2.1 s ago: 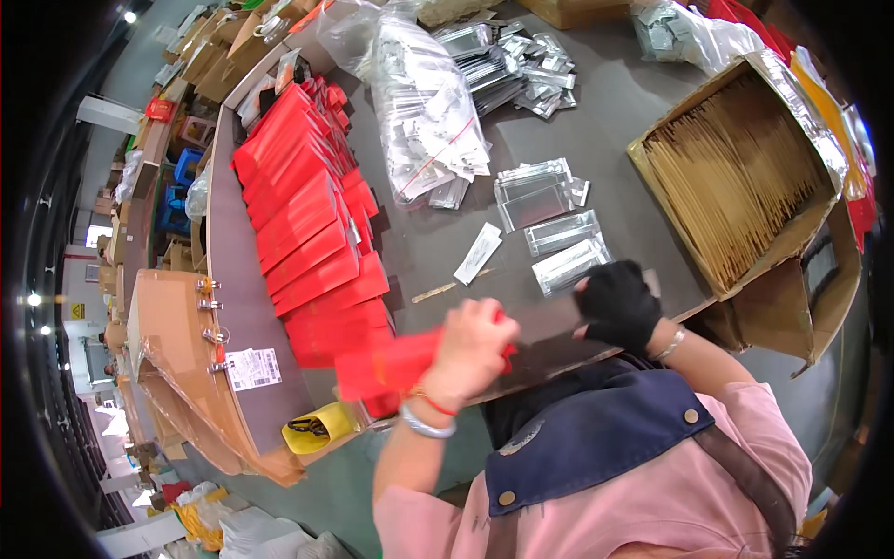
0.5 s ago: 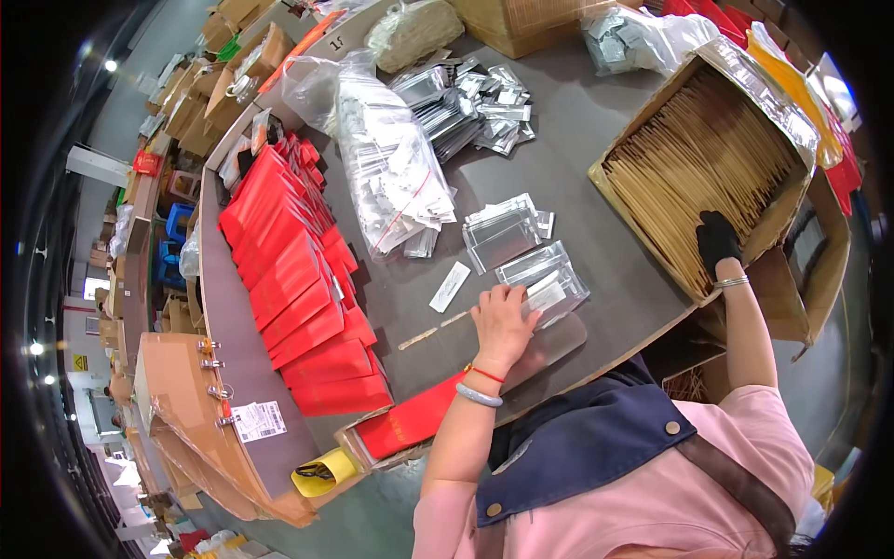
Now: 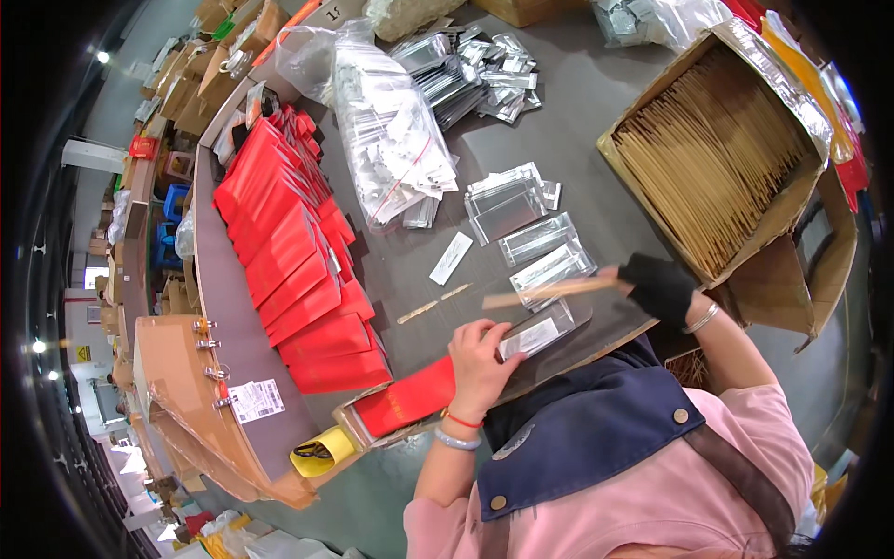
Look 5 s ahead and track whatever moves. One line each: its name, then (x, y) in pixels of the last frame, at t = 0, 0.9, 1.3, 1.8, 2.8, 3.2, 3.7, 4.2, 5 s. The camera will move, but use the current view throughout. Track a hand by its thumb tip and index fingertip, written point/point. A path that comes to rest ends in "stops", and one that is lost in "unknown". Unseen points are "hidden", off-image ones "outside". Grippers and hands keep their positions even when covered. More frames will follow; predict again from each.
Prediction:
long metal guide blade: (548, 327) (546, 325) (553, 316) (514, 349) (554, 326) (554, 326) (554, 326) (554, 297) (526, 342)
red paper sleeve: (416, 394) (438, 387) (337, 376) (337, 376) (337, 376) (337, 376) (337, 376) (337, 376) hidden
red paper sleeve: hidden hidden (410, 399) (413, 397) (412, 399) (416, 392) (438, 386) (332, 339) (342, 373)
red paper sleeve: hidden hidden hidden hidden hidden hidden hidden (434, 386) (418, 399)
pair of wooden chopsticks: hidden hidden hidden hidden hidden (556, 300) (528, 329) hidden hidden
small white packet: (450, 259) (450, 259) (450, 259) (450, 259) (533, 272) (538, 335) hidden hidden hidden
silver foil packet: (550, 274) (550, 274) (550, 274) (550, 274) (548, 275) (546, 330) hidden hidden hidden
left hand: (519, 359)/(507, 333) (519, 360)/(527, 331) (477, 356)/(430, 330) (497, 360)/(444, 338) (529, 288)/(516, 270) (512, 361)/(499, 331) (525, 363)/(513, 322) (406, 332)/(402, 315) (482, 346)/(435, 316)
right hand: (626, 288)/(609, 273) (553, 350)/(538, 304) (572, 335)/(567, 290) (528, 369)/(514, 331) (702, 204)/(706, 193) (620, 293)/(607, 280) (559, 317)/(555, 304) (576, 322)/(575, 279) (513, 371)/(495, 338)

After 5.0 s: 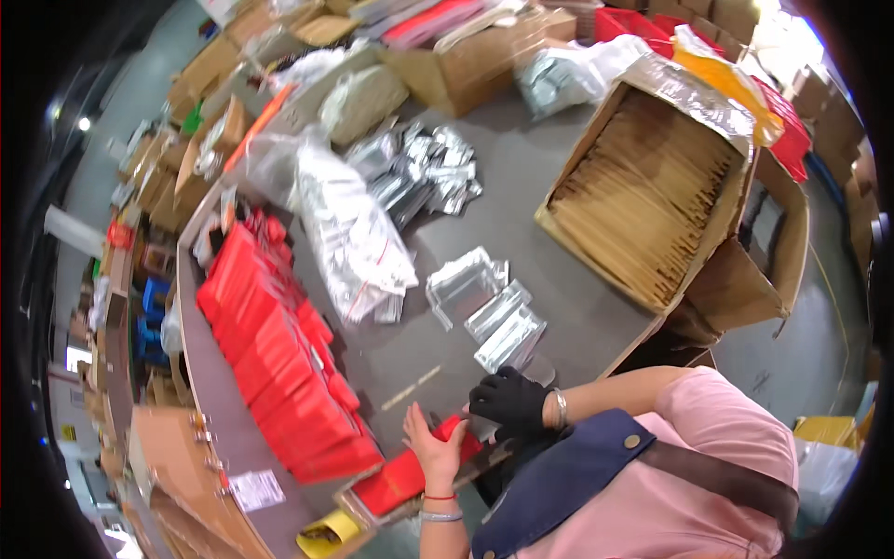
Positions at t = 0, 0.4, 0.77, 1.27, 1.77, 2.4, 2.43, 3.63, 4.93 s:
red paper sleeve: (411, 470) (435, 444) (435, 444) (435, 444) (435, 444) (435, 444) (435, 444) (435, 444) (422, 463)
pair of wooden chopsticks: hidden hidden hidden hidden hidden hidden hidden (540, 324) (513, 392)
stack of silver foil packets: (388, 307) (394, 306) (418, 329) (425, 342) (458, 336) (457, 337) (457, 337) hidden hidden
left hand: (465, 416)/(416, 396) (424, 330)/(402, 311) (439, 376)/(421, 357) (426, 373)/(413, 357) (464, 346)/(445, 320) (413, 320)/(404, 321) (414, 317)/(405, 319) (505, 359)/(491, 340) (506, 435)/(480, 399)
right hand: (497, 434)/(474, 407) (547, 358)/(541, 325) (589, 314)/(586, 284) (633, 261)/(636, 238) (628, 244)/(633, 224) (651, 235)/(657, 223) (653, 234)/(659, 223) (590, 329)/(588, 319) (555, 366)/(545, 358)

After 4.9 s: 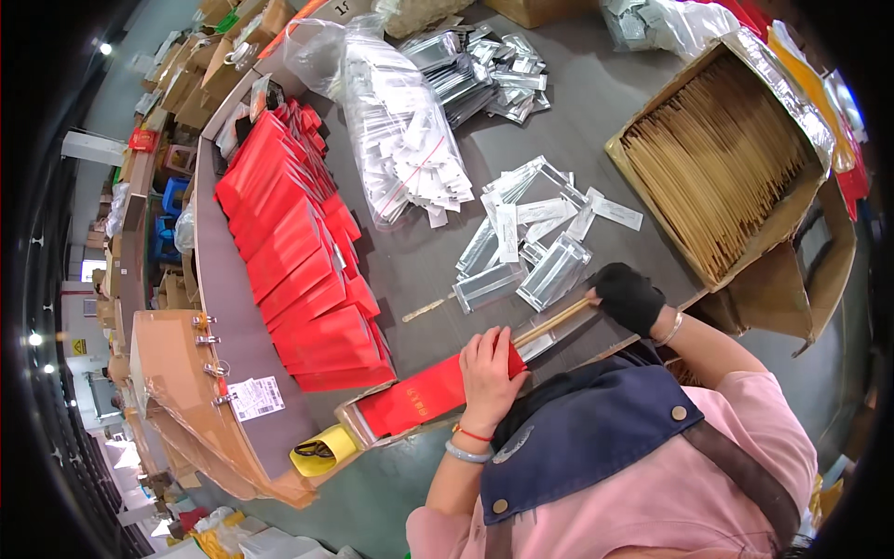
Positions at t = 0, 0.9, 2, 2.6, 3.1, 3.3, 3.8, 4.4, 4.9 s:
long metal guide blade: (553, 334) (564, 323) (553, 331) (553, 331) (553, 331) (553, 331) (564, 297) (518, 347) (561, 317)
red paper sleeve: (436, 389) (343, 367) (343, 367) (343, 367) (343, 367) (343, 367) hidden hidden hidden
red paper sleeve: hidden (417, 394) (419, 393) (419, 393) (434, 386) (438, 384) (345, 344) (340, 360) (340, 360)
red paper sleeve: hidden hidden hidden hidden hidden hidden (441, 384) (420, 390) (411, 397)
pair of wooden chopsticks: hidden hidden hidden (635, 201) (539, 331) (541, 325) hidden hidden hidden
small white packet: (507, 232) (507, 232) (507, 232) (507, 232) (507, 232) (507, 232) (507, 232) (507, 232) (491, 217)
left hand: (527, 372)/(510, 328) (507, 353)/(448, 333) (511, 263)/(497, 250) (547, 301)/(533, 285) (527, 367)/(511, 327) (528, 362)/(519, 321) (421, 335)/(420, 319) (503, 354)/(448, 328) (494, 237)/(481, 236)
right hand: (594, 309)/(585, 298) (581, 342)/(575, 300) (721, 212)/(729, 202) (690, 234)/(687, 220) (584, 317)/(571, 309) (585, 312)/(580, 301) (583, 320)/(584, 275) (530, 376)/(517, 333) (701, 214)/(710, 196)

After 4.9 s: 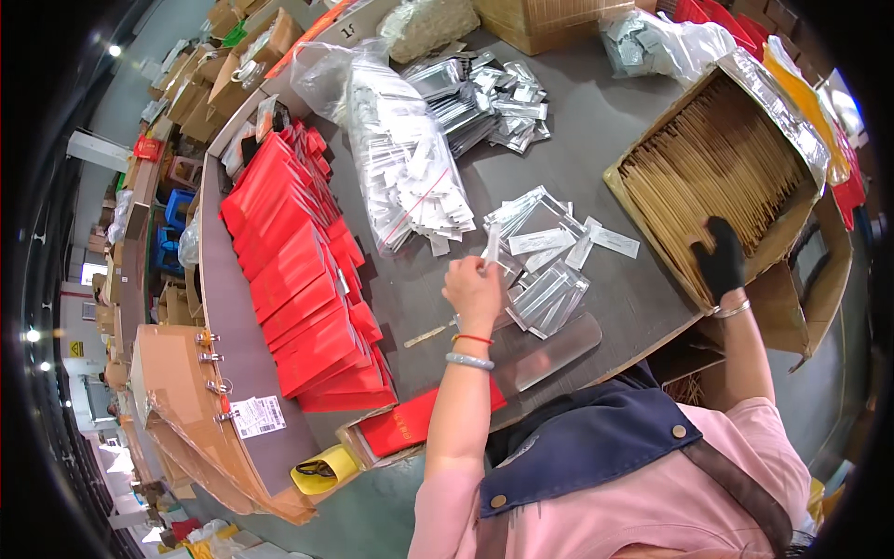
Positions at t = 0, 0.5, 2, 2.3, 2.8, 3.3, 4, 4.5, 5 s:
red paper sleeve: (415, 419) (415, 419) (448, 401) (378, 390) (317, 364) stops
red paper sleeve: hidden hidden hidden (464, 400) (418, 415) (417, 417) (417, 417) (421, 415) (444, 405)
pair of wooden chopsticks: hidden hidden hidden hidden hidden hidden hidden (564, 339) (534, 347)
small white packet: (492, 247) (495, 305) hidden hidden hidden hidden hidden hidden hidden
silver foil packet: hidden hidden hidden hidden hidden hidden (552, 296) (541, 358) hidden
left hand: (494, 266)/(482, 265) (486, 332)/(478, 306) (537, 379)/(534, 340) (447, 378)/(454, 365) (498, 380)/(444, 357) (526, 292)/(513, 261) (537, 306)/(526, 292) (513, 392)/(499, 358) (529, 379)/(518, 340)
right hand: (695, 239)/(704, 221) (715, 228)/(720, 220) (539, 381)/(533, 354) (581, 351)/(578, 310) (576, 372)/(566, 330) (578, 324)/(579, 291) (707, 228)/(711, 222) (627, 325)/(609, 315) (549, 351)/(546, 333)

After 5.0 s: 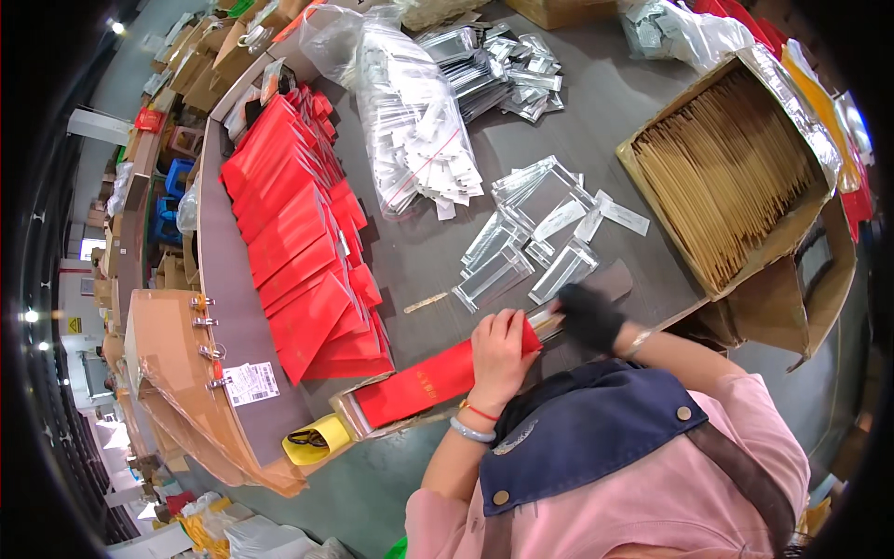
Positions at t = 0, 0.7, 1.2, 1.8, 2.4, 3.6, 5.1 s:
long metal guide blade: (559, 316) (560, 310) (521, 340) (551, 321) (551, 321) (551, 321) (562, 313)
red paper sleeve: (441, 376) (322, 324) (326, 350) (326, 350) (326, 350) (326, 350) hidden
red paper sleeve: hidden (415, 388) (416, 383) (324, 344) stops
bunch of white packets: hidden hidden (444, 173) (442, 171) (446, 220) (443, 236) (443, 236)
silver foil packet: hidden hidden hidden hidden (563, 277) (543, 308) hidden
left hand: (530, 353)/(520, 312) (498, 351)/(444, 323) (502, 345)/(449, 318) (460, 178)/(417, 188) (448, 245)/(431, 224) (524, 329)/(512, 311) (502, 350)/(447, 324)
right hand: (552, 325)/(550, 306) (574, 333)/(573, 290) (522, 371)/(510, 329) (569, 311)/(565, 277) (637, 255)/(641, 221) (691, 234)/(688, 222) (577, 332)/(576, 290)

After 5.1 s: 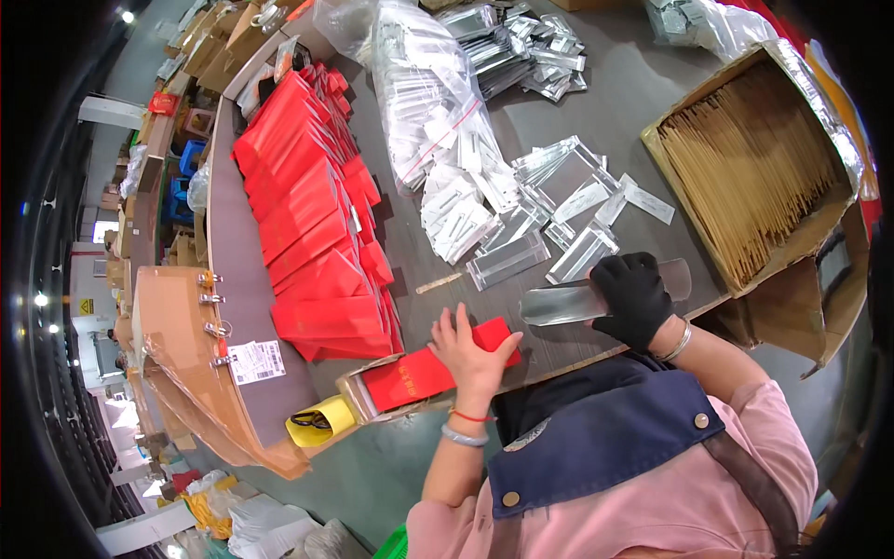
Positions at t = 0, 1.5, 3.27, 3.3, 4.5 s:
long metal guide blade: (581, 300) (571, 323) (565, 315) stops
silver foil packet: (583, 254) (583, 254) (582, 252) (581, 252) (551, 329)
left hand: (515, 337)/(459, 307) (511, 339)/(475, 320) (572, 262)/(557, 244) (573, 262)/(557, 244) (520, 363)/(504, 324)
right hand: (595, 322)/(595, 277) (587, 342)/(582, 301) (749, 211)/(751, 207) (751, 211)/(753, 206) (620, 302)/(611, 290)

